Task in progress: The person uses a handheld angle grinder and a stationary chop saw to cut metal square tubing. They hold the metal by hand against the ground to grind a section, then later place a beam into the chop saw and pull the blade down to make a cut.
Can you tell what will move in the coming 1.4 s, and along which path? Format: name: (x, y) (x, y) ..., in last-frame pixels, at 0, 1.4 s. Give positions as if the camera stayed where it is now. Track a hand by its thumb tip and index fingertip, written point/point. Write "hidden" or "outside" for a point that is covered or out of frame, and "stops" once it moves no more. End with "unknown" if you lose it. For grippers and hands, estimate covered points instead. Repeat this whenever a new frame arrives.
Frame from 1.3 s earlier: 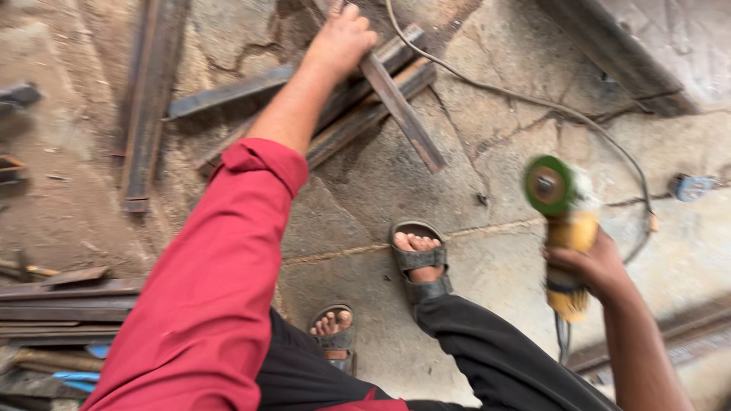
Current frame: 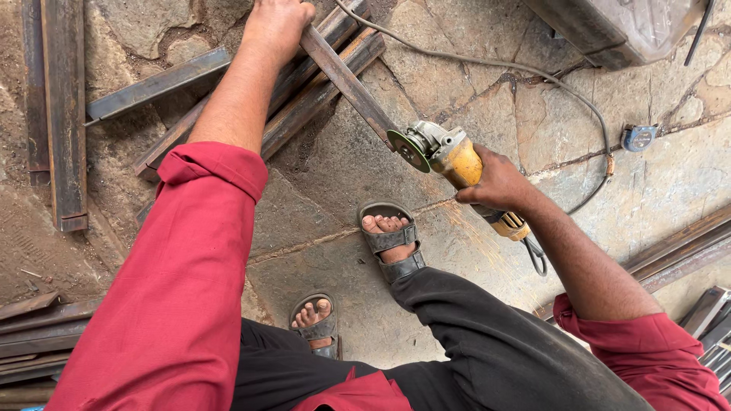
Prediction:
long rusty metal bar: (299, 25) (320, 34)
left hand: (292, 28)/(304, 20) (315, 33)/(320, 31)

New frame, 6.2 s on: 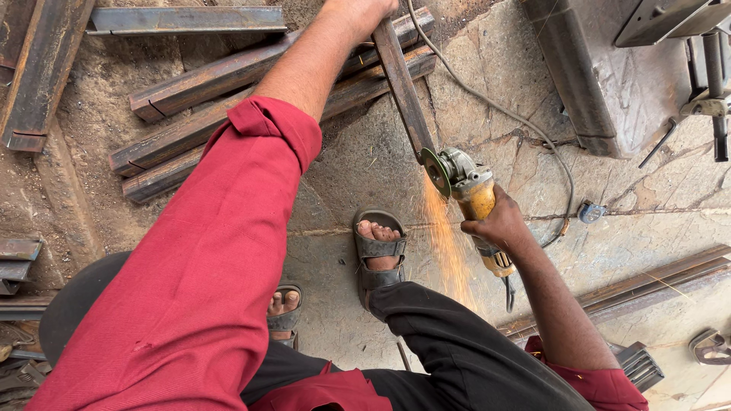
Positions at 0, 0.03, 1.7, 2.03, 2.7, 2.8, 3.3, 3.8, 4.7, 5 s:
yellow angle grinder: (476, 205) (476, 206) (475, 204) (476, 204) (473, 199) (473, 197) (474, 195) (477, 195) (516, 253) (506, 261)
long rusty metal bar: hidden hidden hidden hidden (382, 32) (382, 31) (383, 27) (385, 22) outside outside
right hand: (465, 227)/(492, 188) (465, 227)/(492, 189) (462, 227)/(497, 186) (464, 226)/(495, 189) (459, 217)/(488, 180) (461, 218)/(486, 184) (461, 219)/(489, 179) (463, 219)/(493, 179) (499, 259)/(503, 250) (493, 268)/(495, 258)

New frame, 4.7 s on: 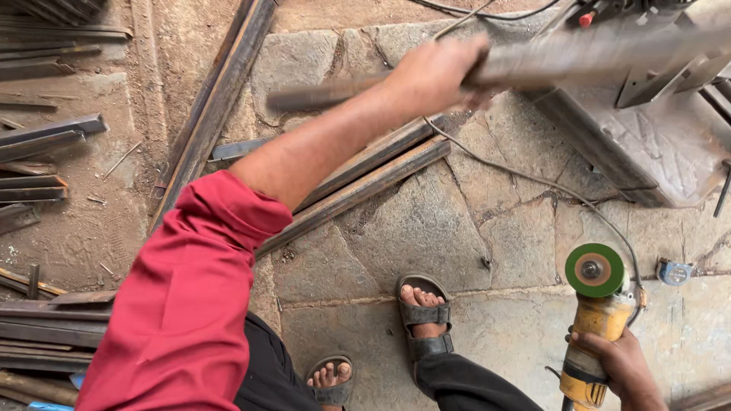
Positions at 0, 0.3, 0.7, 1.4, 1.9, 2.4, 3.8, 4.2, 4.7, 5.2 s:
yellow angle grinder: (598, 323) (591, 336) (587, 330) (578, 320) (535, 263) (507, 232) (499, 223) (504, 225) (519, 233) (511, 234)
long rusty metal bar: (497, 69) (518, 74) (361, 104) (369, 95) (372, 84) (376, 82) (377, 86) (373, 72) (367, 72) (363, 77)
left hand: (481, 99)/(477, 64) (452, 143)/(438, 117) (379, 65)/(369, 71) (380, 110)/(383, 105) (383, 108)/(388, 106) (380, 102)/(387, 104) (383, 105)/(392, 105) (385, 104)/(393, 104) (377, 109)/(387, 105) (374, 113)/(384, 109)
right hand: (578, 332)/(582, 322) (575, 344)/(578, 335) (570, 340)/(574, 330) (563, 330)/(567, 315) (523, 287)/(539, 256) (503, 256)/(518, 217) (493, 249)/(515, 209) (500, 255)/(518, 214) (516, 261)/(529, 223) (506, 263)/(522, 223)

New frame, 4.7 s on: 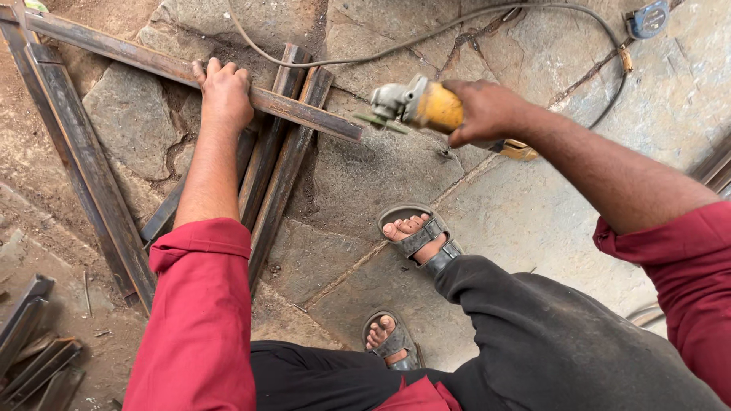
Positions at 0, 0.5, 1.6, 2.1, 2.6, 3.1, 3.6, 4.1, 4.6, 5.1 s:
yellow angle grinder: (443, 112) (438, 119) (415, 105) (418, 106) (428, 108) (435, 110) stops
long rusty metal bar: (194, 75) (197, 81) (259, 97) (268, 97) (270, 97) (275, 100) stops
left hand: (237, 98)/(243, 87) (241, 102)/(246, 90) (258, 101)/(256, 88) (262, 100)/(259, 89) (262, 103)/(260, 90) (266, 103)/(262, 94) (265, 102)/(263, 94) (266, 106)/(262, 96) stops
right hand: (456, 144)/(448, 92) (449, 151)/(443, 96) (424, 136)/(411, 86) (425, 138)/(419, 81) (436, 139)/(433, 84) stops

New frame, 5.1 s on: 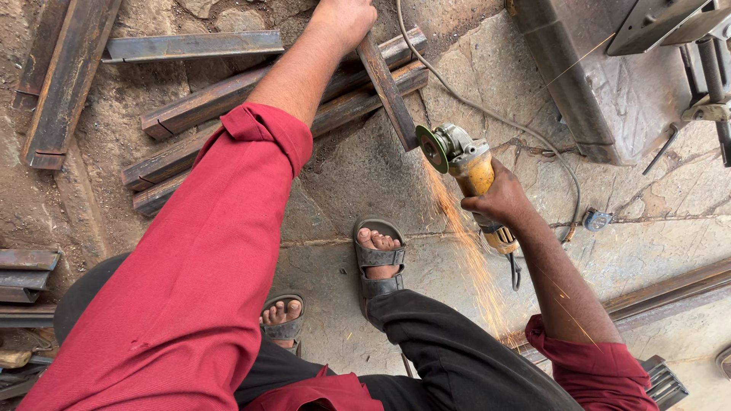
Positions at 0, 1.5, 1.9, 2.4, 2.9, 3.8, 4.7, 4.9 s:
yellow angle grinder: (475, 180) (472, 175) (473, 179) (470, 176) (471, 176) (469, 175) (508, 207) (507, 235)
long rusty metal bar: (363, 42) (363, 41) (363, 42) (361, 40) (362, 39) (361, 40) (347, 23) (325, 17)
left hand: (351, 36)/(356, 23) (349, 33)/(353, 23) (352, 33)/(355, 22) (348, 35)/(354, 22) (349, 33)/(354, 21) (344, 29)/(350, 20) (352, 15)/(351, 14) (348, 22)/(342, 19)
right hand: (466, 205)/(487, 165) (459, 199)/(482, 155) (462, 203)/(486, 160) (459, 202)/(489, 159) (461, 203)/(493, 159) (459, 201)/(481, 159) (489, 224)/(496, 202) (489, 248)/(492, 233)

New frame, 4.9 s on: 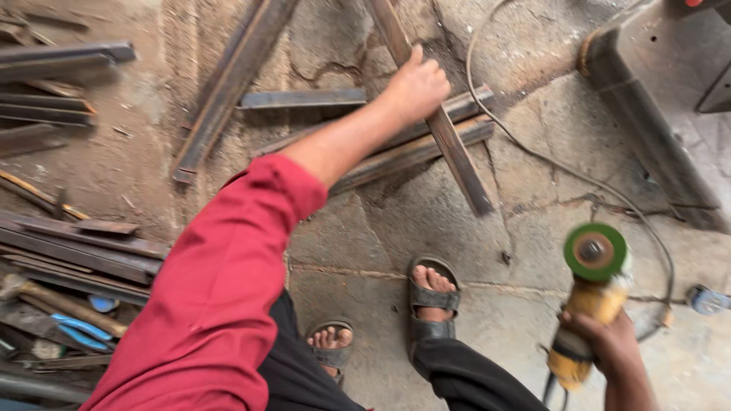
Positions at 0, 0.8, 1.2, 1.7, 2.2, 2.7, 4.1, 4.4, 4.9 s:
yellow angle grinder: (592, 305) (577, 320) (568, 330) (562, 329) (556, 331) (580, 318) (595, 374) (591, 376) (585, 353)
long rusty metal bar: (420, 89) (227, 60) (269, 59) stops
rusty metal bar: (383, 166) (383, 166) (383, 166) (404, 160) (390, 208) (403, 201) (535, 154) (535, 136) (535, 136)
left hand: (438, 93)/(433, 91) (285, 43)/(274, 30) (335, 105)/(333, 97) (378, 184)/(376, 154) (392, 200)/(399, 193) (418, 201)/(423, 194) (536, 193)/(538, 193) (515, 145)/(523, 148) (385, 153)/(371, 121)
right hand: (568, 316)/(574, 301) (559, 329)/(566, 314) (550, 338)/(559, 324) (545, 336)/(554, 321) (542, 339)/(547, 326) (555, 328)/(563, 314) (574, 375)/(578, 365) (574, 376)/(579, 363) (567, 357)/(567, 342)

